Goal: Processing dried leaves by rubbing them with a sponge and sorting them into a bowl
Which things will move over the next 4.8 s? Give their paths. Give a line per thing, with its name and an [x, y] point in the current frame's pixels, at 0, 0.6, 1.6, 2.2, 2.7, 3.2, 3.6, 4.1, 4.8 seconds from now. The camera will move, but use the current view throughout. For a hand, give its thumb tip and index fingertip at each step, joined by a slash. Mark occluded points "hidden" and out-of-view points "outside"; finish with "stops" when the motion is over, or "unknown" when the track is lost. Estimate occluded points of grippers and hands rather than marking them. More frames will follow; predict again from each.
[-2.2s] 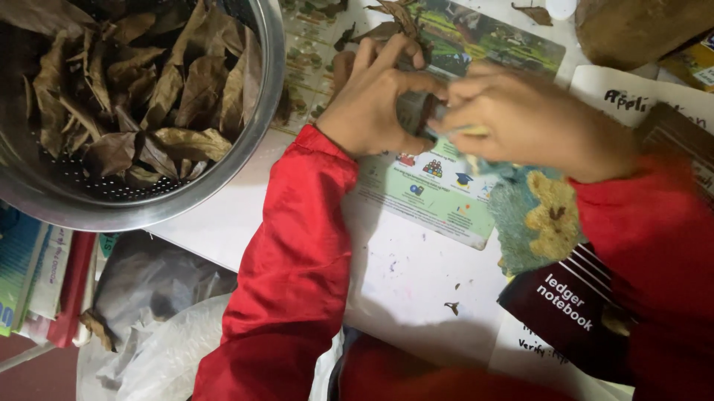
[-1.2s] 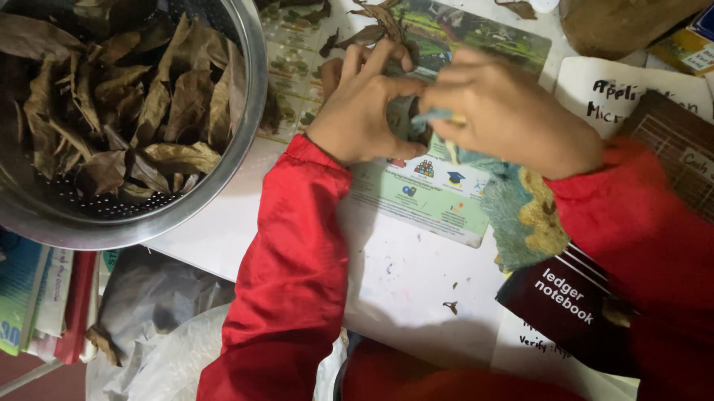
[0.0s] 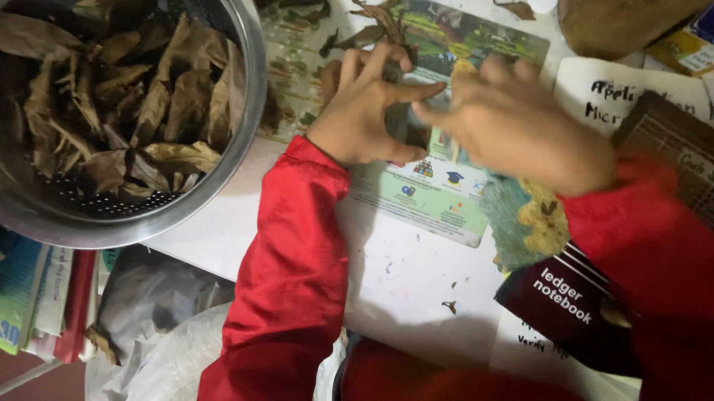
blue cloth with yellow flowers: [522, 207] [521, 207] [520, 197] [518, 202] [533, 179] [534, 173] [537, 196] stops
dark brown dried leaf: [417, 131] [419, 131] [422, 120] [423, 124] [425, 128] [421, 108] [418, 89] [419, 76] [450, 52]
left hand: [425, 161]/[443, 94] [419, 166]/[437, 75] [421, 170]/[434, 111] [416, 186]/[431, 106] [425, 182]/[437, 102] [413, 94]/[420, 88] [422, 68]/[426, 69] [415, 53]/[429, 41] [443, 97]/[435, 65]
right hand: [470, 141]/[417, 107] [485, 136]/[428, 91] [449, 129]/[441, 133] [435, 134]/[425, 141] [480, 122]/[464, 121] [481, 90]/[479, 67] [430, 122]/[433, 65] [422, 91]/[427, 80] [444, 60]/[472, 57]

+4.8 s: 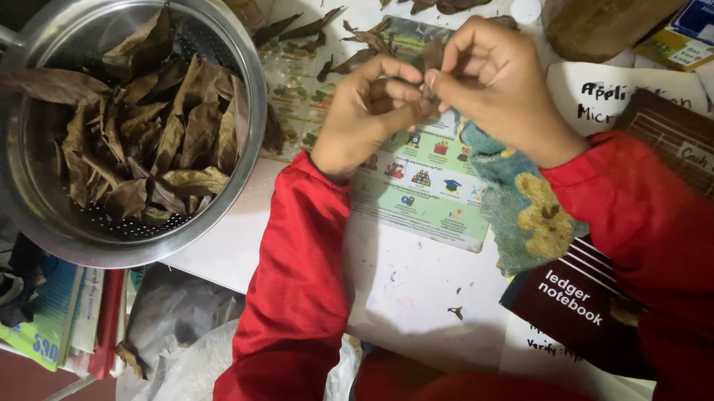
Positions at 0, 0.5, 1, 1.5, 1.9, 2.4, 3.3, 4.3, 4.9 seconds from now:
blue cloth with yellow flowers: [524, 198] [524, 198] [518, 179] [510, 188] [509, 189] [510, 190] [512, 183] [505, 201] [501, 204]
dark brown dried leaf: [431, 69] [428, 82] [412, 99] [411, 106] [416, 115] [418, 111] [418, 119] [422, 144] [419, 153]
left hand: [429, 110]/[418, 82] [422, 109]/[408, 92] [410, 128]/[386, 112] [409, 132]/[382, 128] [414, 139]/[383, 130] [414, 137]/[382, 131] [404, 141]/[389, 123] [415, 147]/[410, 102] [416, 156]/[413, 94]
right hand: [427, 77]/[451, 72] [422, 104]/[422, 91] [458, 104]/[474, 73] [466, 71]/[435, 68] [470, 73]/[433, 66] [451, 66]/[436, 64] [445, 97]/[436, 94] [427, 107]/[417, 111] [423, 132]/[409, 129]

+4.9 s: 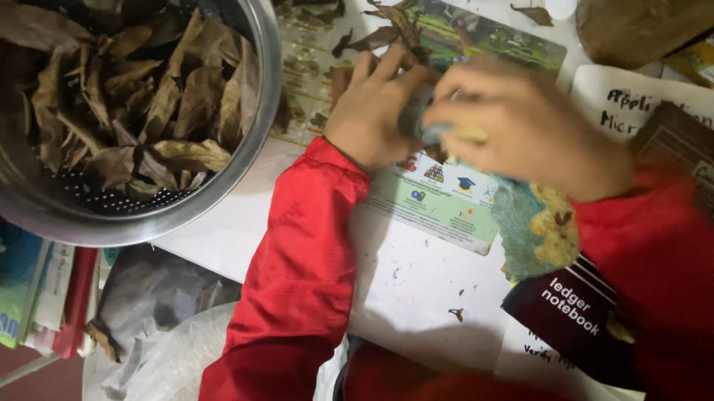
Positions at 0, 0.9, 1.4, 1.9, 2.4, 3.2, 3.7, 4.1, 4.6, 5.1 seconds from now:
blue cloth with yellow flowers: [530, 212] [549, 189] [550, 190] [552, 190] [562, 195] [557, 197] [583, 218] [560, 228] stops
dark brown dried leaf: [431, 147] [285, 107] [155, 70] stops
small tan dried leaf: hidden hidden hidden hidden hidden hidden [411, 94] [446, 101] [444, 111] [440, 114]
left hand: [432, 151]/[437, 84] [236, 116]/[216, 116] [388, 108]/[343, 101] [407, 30]/[396, 1] outside outside [438, 74]/[443, 78] [454, 112]/[450, 109] [441, 98]/[426, 98] [432, 121]/[434, 104]
right hand: [448, 125]/[434, 121] [484, 77]/[484, 66] [485, 77]/[487, 67] [488, 79]/[488, 70] [492, 78]/[491, 67] [487, 81]/[490, 63] [504, 33]/[495, 76] [454, 88]/[454, 79] [454, 100]/[454, 108] [446, 119]/[450, 108]

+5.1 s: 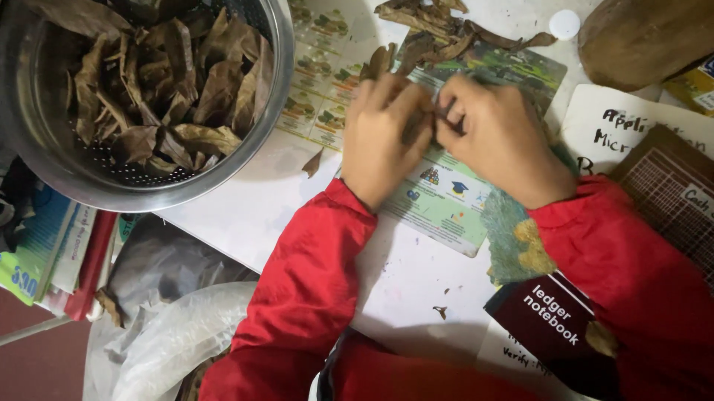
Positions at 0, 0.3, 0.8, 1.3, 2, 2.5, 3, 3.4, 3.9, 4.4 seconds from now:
blue cloth with yellow flowers: [519, 225] [519, 225] [514, 219] [516, 221] [504, 213] [493, 211] [497, 213] [501, 212] [496, 211] [506, 206]
small tan dried leaf: [433, 116] [430, 124] [430, 133] [427, 129] [429, 140] [422, 137] [424, 136] [429, 134] [428, 138] [428, 141]
left hand: [425, 121]/[426, 106] [429, 125]/[423, 117] [429, 126]/[413, 131] [428, 150]/[409, 133] [427, 159]/[423, 115] [417, 160]/[422, 80] [422, 159]/[422, 79] [422, 160]/[420, 86] [422, 160]/[428, 87] [428, 165]/[440, 87]
right hand: [439, 122]/[443, 111] [443, 126]/[442, 123] [442, 141]/[442, 124] [446, 148]/[446, 130] [448, 134]/[426, 119] [443, 122]/[421, 117] [458, 136]/[427, 127] [462, 121]/[433, 115] [465, 126]/[435, 109] [471, 165]/[434, 140]

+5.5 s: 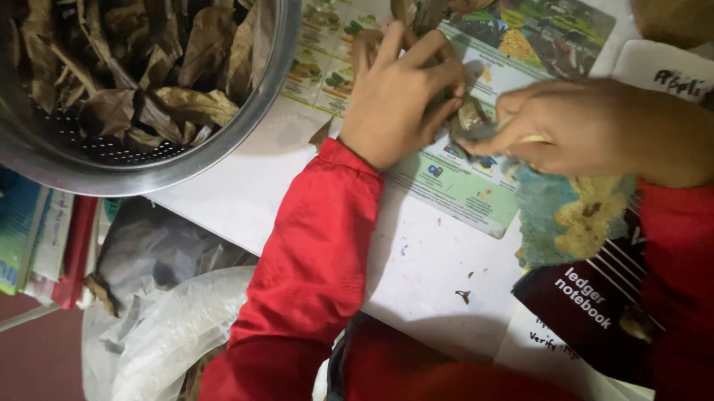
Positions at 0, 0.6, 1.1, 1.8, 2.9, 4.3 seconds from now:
blue cloth with yellow flowers: [567, 205] [574, 142] [570, 186] [581, 130] [558, 184] [571, 181]
small tan dried leaf: [466, 118] [484, 78] [472, 63] [491, 58] [478, 97] [467, 91]
left hand: [458, 91]/[454, 93] [460, 61]/[452, 64] [470, 57]/[454, 62] [482, 91]/[469, 95] [466, 157]/[467, 122] [460, 142]/[440, 148]
right hand: [523, 154]/[469, 140] [566, 34]/[538, 11] [483, 73]/[479, 75] [579, 5]/outside [498, 71]/[485, 62] [540, 50]/[508, 20]

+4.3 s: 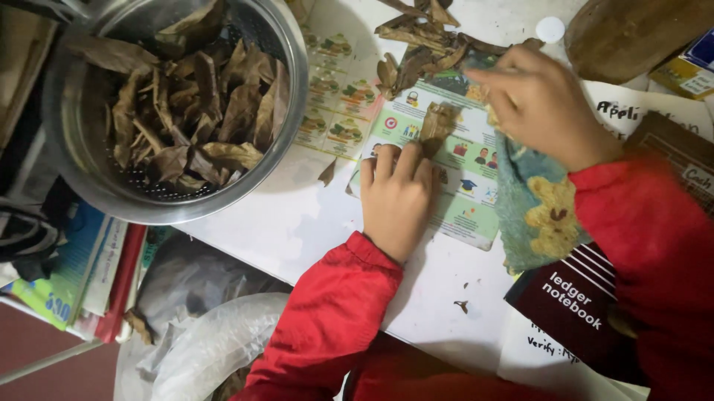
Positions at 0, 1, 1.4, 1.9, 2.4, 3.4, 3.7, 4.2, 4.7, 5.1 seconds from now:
blue cloth with yellow flowers: [535, 192] [535, 186] [535, 190] [538, 188] [536, 193] [532, 209] stops
small tan dried leaf: [436, 127] [420, 50] hidden hidden hidden hidden hidden hidden hidden hidden
long curled dried leaf: hidden hidden hidden [483, 63] [477, 66] [432, 124] [429, 131] [425, 141] [430, 138] [428, 131]
left hand: [437, 166]/[422, 172] [403, 49]/[412, 36] [393, 41]/[399, 36] [465, 96]/[473, 89] [473, 100]/[460, 106] [440, 137]/[418, 124] [430, 138]/[417, 102] [431, 139]/[415, 125] [422, 122]/[410, 110] [422, 107]/[416, 100]
right hand: [491, 93]/[463, 74] [487, 90]/[472, 74] [484, 89]/[471, 72] [476, 77]/[465, 69] [464, 91]/[467, 88] [435, 124]/[448, 117] [444, 126]/[449, 119] [434, 133]/[455, 131] [438, 141]/[452, 127] [439, 135]/[446, 100]

